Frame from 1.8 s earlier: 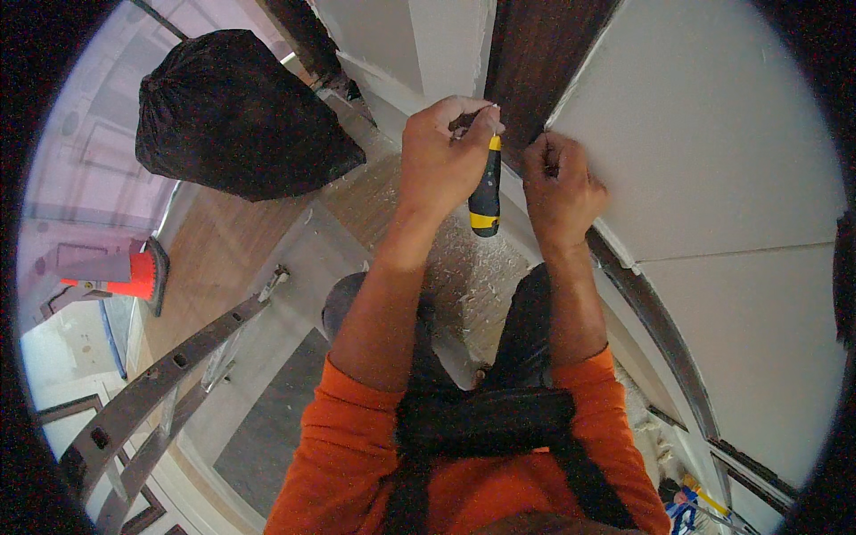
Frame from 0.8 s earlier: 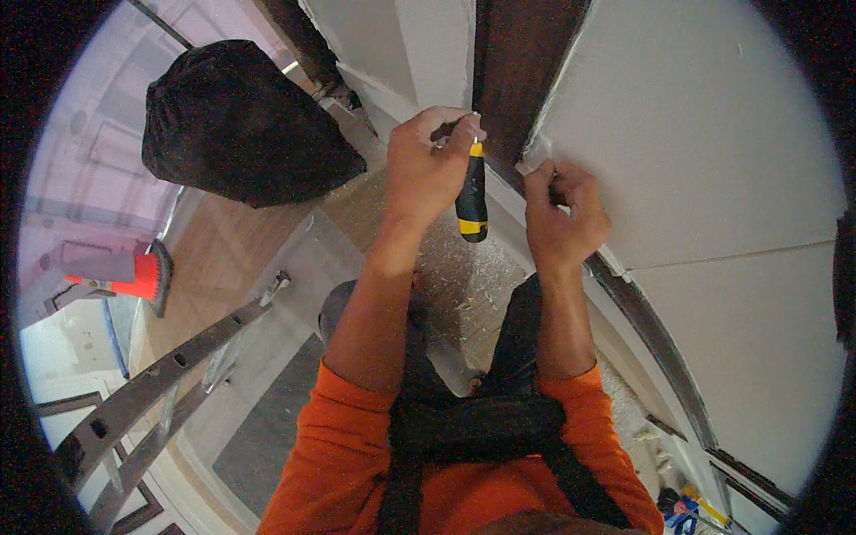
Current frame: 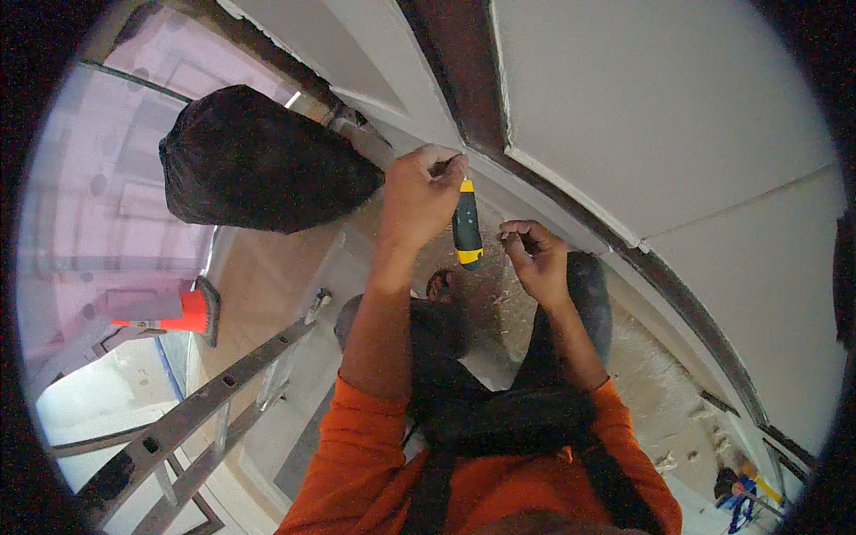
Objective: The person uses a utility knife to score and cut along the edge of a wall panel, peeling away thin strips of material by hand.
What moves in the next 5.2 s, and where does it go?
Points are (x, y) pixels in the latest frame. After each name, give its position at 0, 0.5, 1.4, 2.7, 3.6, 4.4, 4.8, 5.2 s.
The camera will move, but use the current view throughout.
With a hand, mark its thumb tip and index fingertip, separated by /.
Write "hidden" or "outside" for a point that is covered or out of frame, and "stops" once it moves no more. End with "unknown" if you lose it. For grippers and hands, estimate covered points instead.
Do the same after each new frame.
yellow and black utility knife: (467, 218) (460, 221) (552, 176) (559, 155) (557, 160) (560, 153) stops
left hand: (462, 162)/(457, 159) (460, 166)/(455, 160) (521, 150)/(504, 149) (564, 177)/(530, 138) (559, 160)/(554, 166) (553, 144)/(551, 149) (552, 136)/(552, 147) (557, 145)/(556, 151)
right hand: (512, 239)/(504, 234) (498, 269)/(495, 263) (543, 215)/(559, 178) (572, 196)/(569, 152) (579, 205)/(568, 162) (578, 194)/(568, 152) (578, 193)/(570, 147) (584, 189)/(576, 153)

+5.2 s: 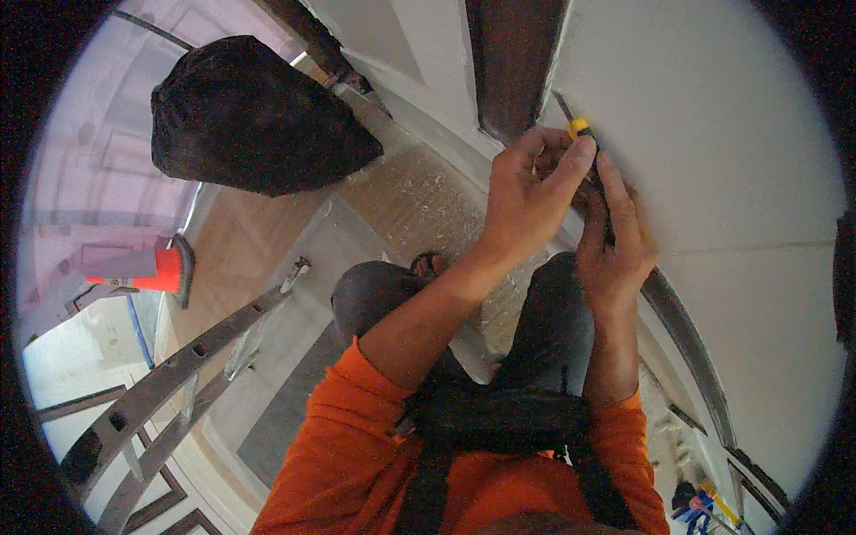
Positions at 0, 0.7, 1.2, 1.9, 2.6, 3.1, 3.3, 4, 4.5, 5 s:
yellow and black utility knife: (590, 151) (588, 199) (519, 271) (571, 172) (570, 190) (580, 193) (576, 185) (580, 183) (577, 185) (570, 187)
left hand: (586, 145)/(580, 150) (581, 173)/(570, 187) (542, 114)/(511, 104) (569, 166)/(564, 175) (569, 167)/(570, 192) (570, 162)/(571, 192) (570, 162)/(573, 187) (574, 161)/(576, 189) (573, 159)/(578, 188) (565, 161)/(572, 181)
right hand: (602, 194)/(603, 156) (593, 224)/(599, 183) (521, 286)/(527, 265) (577, 215)/(582, 176) (585, 222)/(579, 181) (587, 215)/(585, 178) (585, 214)/(583, 177) (591, 210)/(588, 181) (589, 213)/(583, 181) (582, 218)/(579, 183)

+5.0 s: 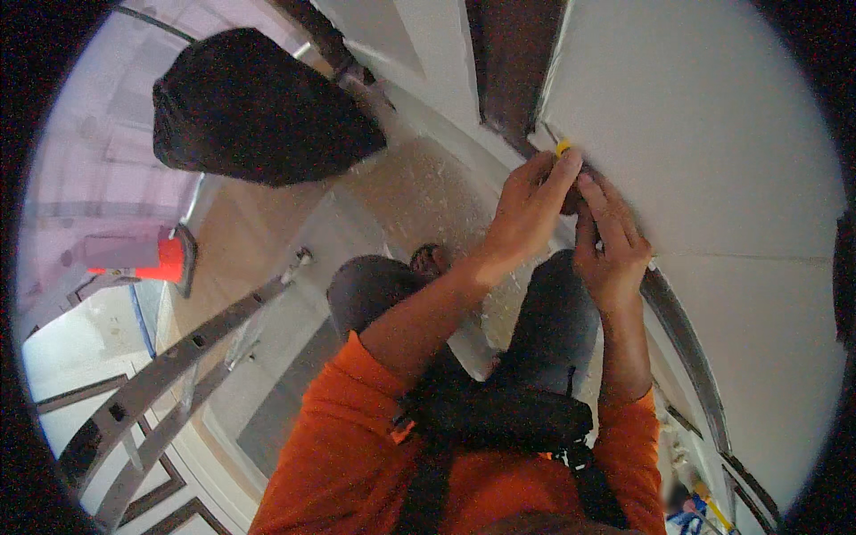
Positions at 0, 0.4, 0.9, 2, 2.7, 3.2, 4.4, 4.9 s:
yellow and black utility knife: (576, 181) (563, 187) (485, 269) (476, 264) (480, 266) (500, 287) (531, 284) (572, 301)
left hand: (571, 153)/(579, 174) (541, 138)/(537, 169) outside (481, 141)/(466, 130) (706, 129)/outside (569, 258)/(566, 191) (362, 175)/(359, 164) (503, 226)/(495, 209)
right hand: (588, 213)/(585, 176) (576, 226)/(581, 194) (491, 279)/(491, 261) (481, 272)/(483, 258) (485, 276)/(488, 261) (484, 286)/(485, 276) (527, 300)/(535, 276) (572, 317)/(578, 291)

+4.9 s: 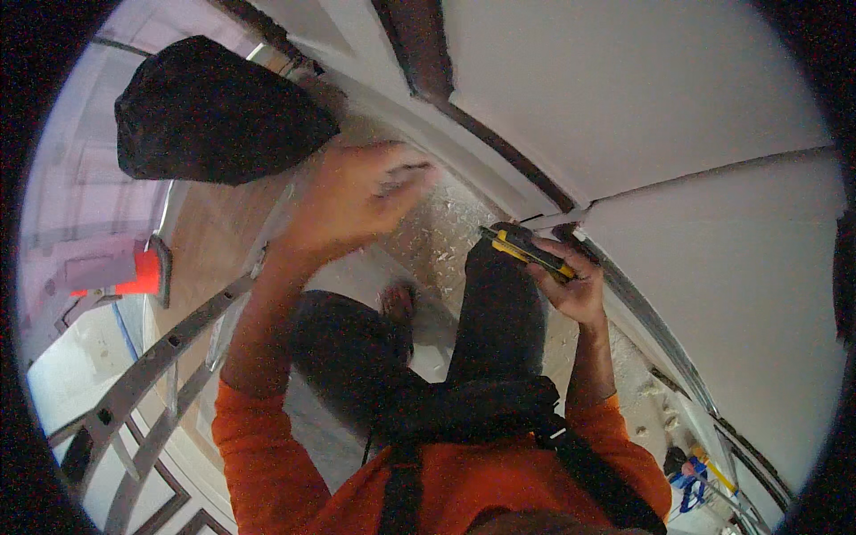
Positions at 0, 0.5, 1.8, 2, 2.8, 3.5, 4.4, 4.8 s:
yellow and black utility knife: (530, 254) (561, 258) (536, 282) (534, 286) (528, 280) (535, 277) (540, 274) (542, 275)
left hand: (432, 179)/(426, 165) (585, 227)/(561, 199) (645, 180)/(602, 162) (476, 100)/(475, 114) (451, 96)/(455, 95) (466, 99)/(476, 103) (465, 103)/(468, 108) (495, 122)/(500, 127)
right hand: (532, 270)/(535, 243) (535, 259)/(542, 232) (534, 298)/(541, 274) (532, 302)/(539, 278) (529, 299)/(535, 272) (535, 295)/(544, 271) (541, 293)/(550, 269) (542, 291)/(550, 268)

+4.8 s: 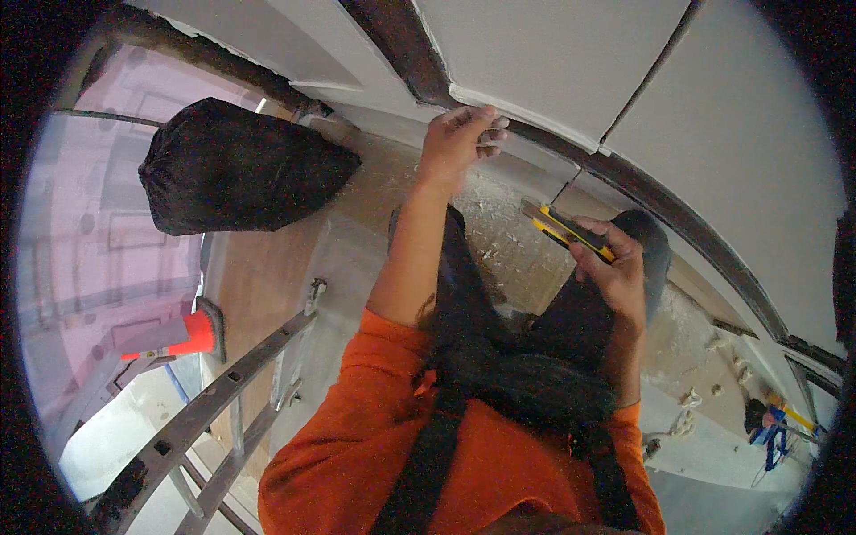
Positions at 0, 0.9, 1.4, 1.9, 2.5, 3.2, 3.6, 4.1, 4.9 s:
yellow and black utility knife: (570, 233) (608, 217) (613, 216) (615, 217) (615, 215) (605, 223) (630, 238) (636, 248) (625, 229)
left hand: (488, 108)/(494, 113) (558, 137)/(561, 151) (583, 150)/(585, 160) (583, 150)/(590, 163) (577, 148)/(591, 155) (474, 99)/(477, 108) (406, 143)/(426, 143) (352, 158)/(369, 152) (448, 100)/(460, 106)
right hand: (574, 247)/(575, 225) (618, 240)/(619, 216) (625, 242)/(625, 215) (625, 242)/(626, 216) (624, 241)/(627, 215) (613, 241)/(617, 218) (638, 257)/(638, 231) (644, 267)/(642, 240) (631, 245)/(631, 222)

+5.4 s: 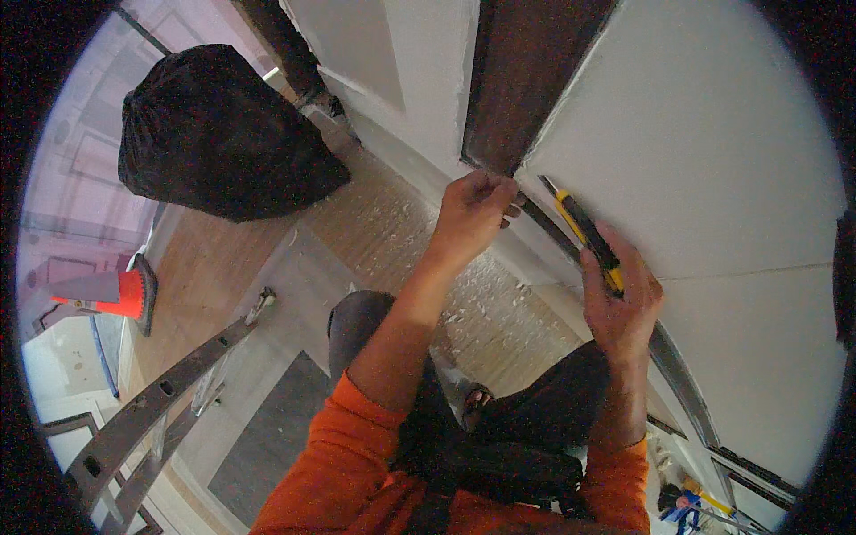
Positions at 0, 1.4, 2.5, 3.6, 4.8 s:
yellow and black utility knife: (586, 234) (570, 226) (567, 234) (579, 222) (587, 215)
left hand: (511, 182)/(514, 190) (497, 293)/(484, 268) (496, 285)/(484, 258) (525, 183)/(524, 181) (524, 177)/(528, 183)
right hand: (590, 257)/(604, 228) (576, 245)/(584, 223) (575, 247)/(583, 224) (585, 237)/(595, 213) (599, 228)/(596, 199)

